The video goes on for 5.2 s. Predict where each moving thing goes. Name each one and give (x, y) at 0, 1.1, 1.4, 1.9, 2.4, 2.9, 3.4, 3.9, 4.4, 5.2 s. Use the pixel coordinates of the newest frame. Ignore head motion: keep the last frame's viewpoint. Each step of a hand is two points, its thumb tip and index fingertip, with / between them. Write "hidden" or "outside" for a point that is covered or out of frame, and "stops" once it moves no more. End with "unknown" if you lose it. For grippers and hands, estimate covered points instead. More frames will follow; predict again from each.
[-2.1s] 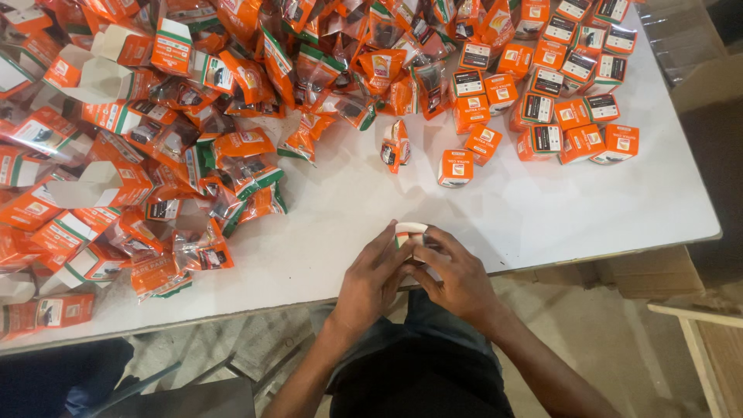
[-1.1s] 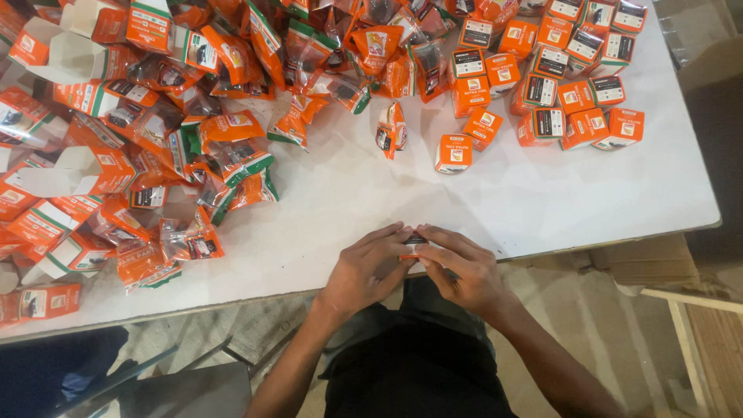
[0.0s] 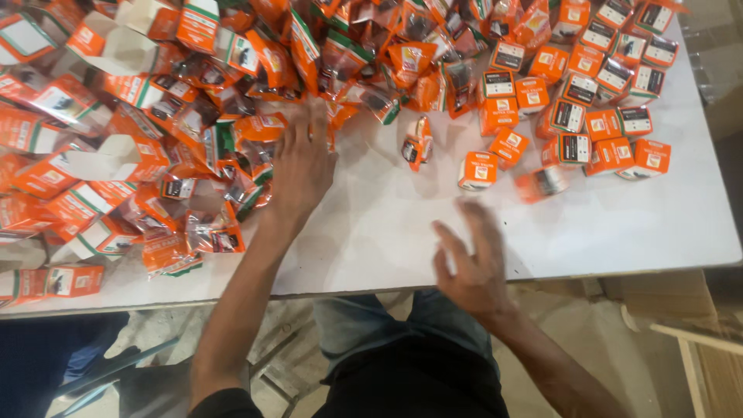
small orange carton: (541, 183) (562, 183) stops
small orange carton: hidden (406, 217) (414, 236) (434, 231) (430, 237) (431, 230) (425, 226) (426, 236) (425, 232) hidden
orange and green plastic packet: (331, 118) (461, 217) (437, 234) (435, 238) (425, 239) (421, 236) hidden hidden hidden hidden
small orange carton: hidden hidden hidden hidden hidden hidden hidden hidden (300, 118) (317, 117)
left hand: (341, 153)/(331, 116) (413, 242)/(400, 191) (427, 260)/(411, 217) (431, 263)/(424, 219) (424, 255)/(419, 220) (423, 256)/(417, 214) (417, 254)/(420, 224) (418, 253)/(416, 240) (415, 252)/(417, 236) (329, 180)/(342, 126)
right hand: (441, 244)/(436, 220) (450, 234)/(479, 195) (447, 253)/(450, 235) (436, 254)/(440, 226) (432, 253)/(435, 230) (415, 273)/(432, 225) (429, 258)/(428, 228) (442, 249)/(450, 243) (430, 247)/(427, 234) (421, 179)/(423, 134)

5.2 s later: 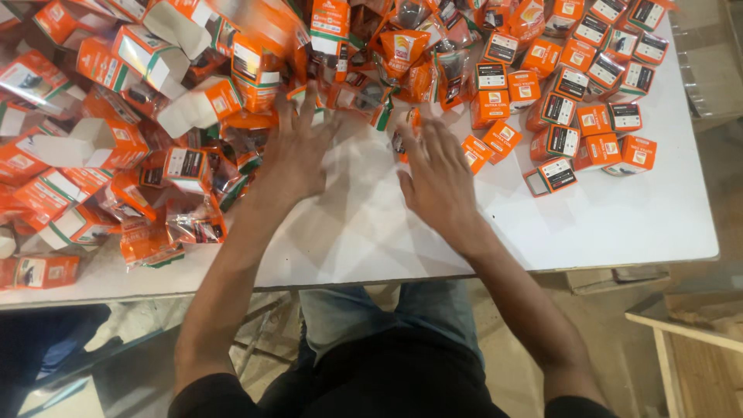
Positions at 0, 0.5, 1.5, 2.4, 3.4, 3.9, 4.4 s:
orange and clear plastic packet: (406, 137) (450, 166) (400, 234) (394, 235) hidden hidden hidden
small orange carton: (304, 104) (350, 186) (395, 224) (390, 234) (398, 237) stops
left hand: (316, 170)/(330, 114) (368, 196)/(352, 188) (414, 254)/(397, 196) (403, 256)/(381, 208) (390, 250)/(393, 235) (389, 258)/(392, 240) (381, 267)/(391, 253)
right hand: (410, 170)/(413, 125) (442, 185)/(468, 148) (412, 264)/(407, 233) (400, 241)/(402, 229) (411, 250)/(419, 243) (407, 253)/(404, 235) (410, 260)/(403, 249)

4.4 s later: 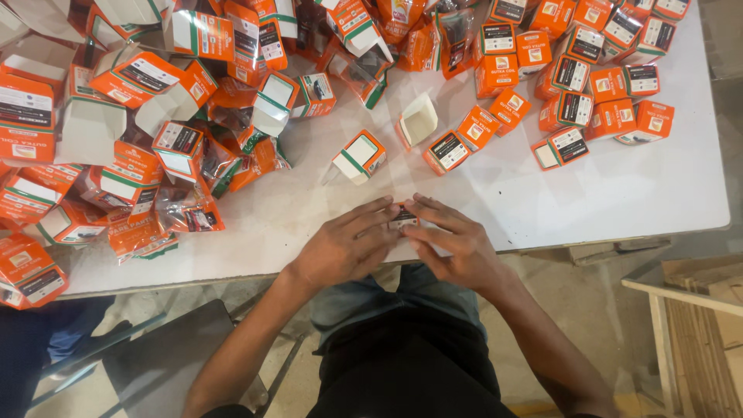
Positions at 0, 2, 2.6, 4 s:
small orange carton: (403, 217) (508, 150) stops
open orange carton with green stripe: (359, 158) (319, 182) (305, 244) (384, 217)
bunch of orange plastic packets: hidden hidden (378, 96) (395, 88)
left hand: (386, 247)/(397, 233) (319, 200)/(322, 176) (334, 248)/(321, 248) (395, 247)/(385, 169)

